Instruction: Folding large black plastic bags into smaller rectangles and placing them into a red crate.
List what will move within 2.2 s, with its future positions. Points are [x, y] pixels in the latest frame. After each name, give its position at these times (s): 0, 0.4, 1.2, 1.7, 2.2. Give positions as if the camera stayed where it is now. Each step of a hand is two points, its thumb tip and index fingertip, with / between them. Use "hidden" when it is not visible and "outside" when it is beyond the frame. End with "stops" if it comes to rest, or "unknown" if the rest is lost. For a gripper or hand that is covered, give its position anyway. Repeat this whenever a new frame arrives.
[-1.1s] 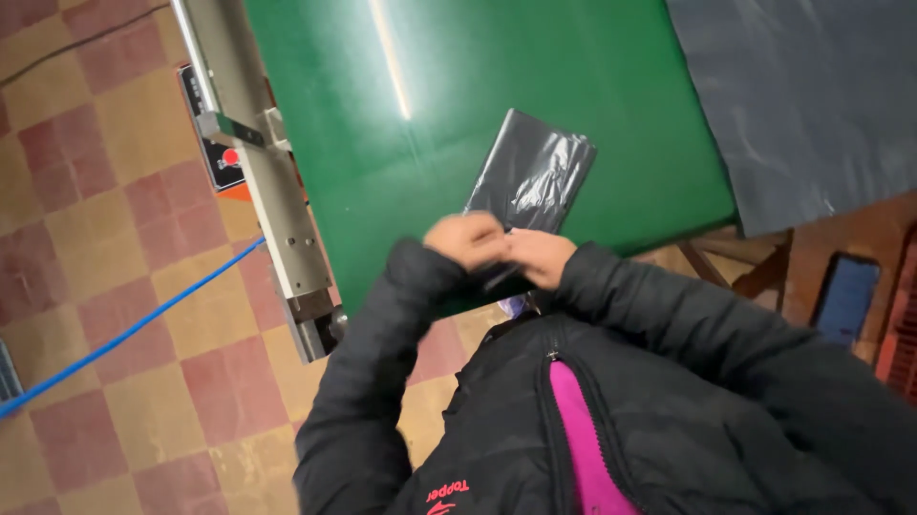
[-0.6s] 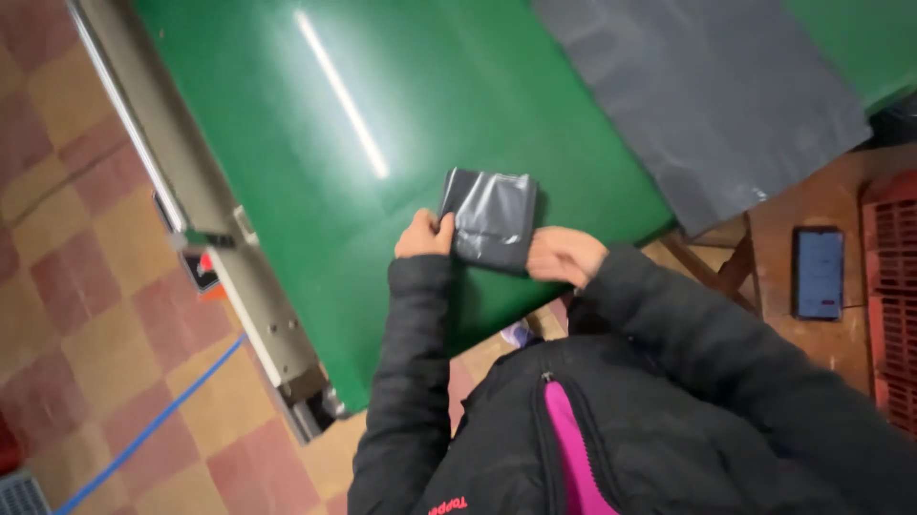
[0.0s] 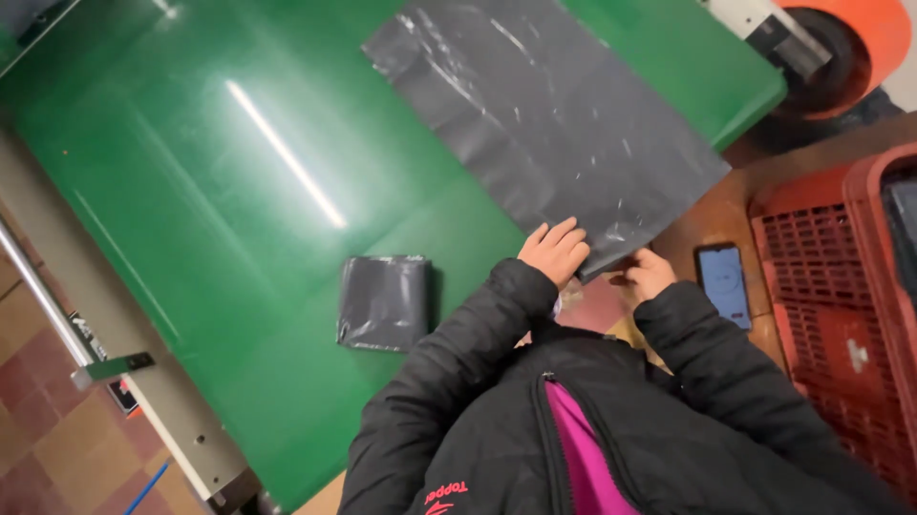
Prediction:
large black plastic bag: [545, 129] [481, 175] [418, 129] [442, 144] [497, 174]
left hand: [573, 260]/[582, 240] [429, 224]/[430, 219] [396, 157]/[370, 143] [349, 180]/[396, 164] [492, 242]/[490, 237]
right hand: [630, 272]/[619, 249] [626, 150]/[622, 130] [452, 67]/[450, 48] [534, 151]/[520, 146] [514, 247]/[493, 222]

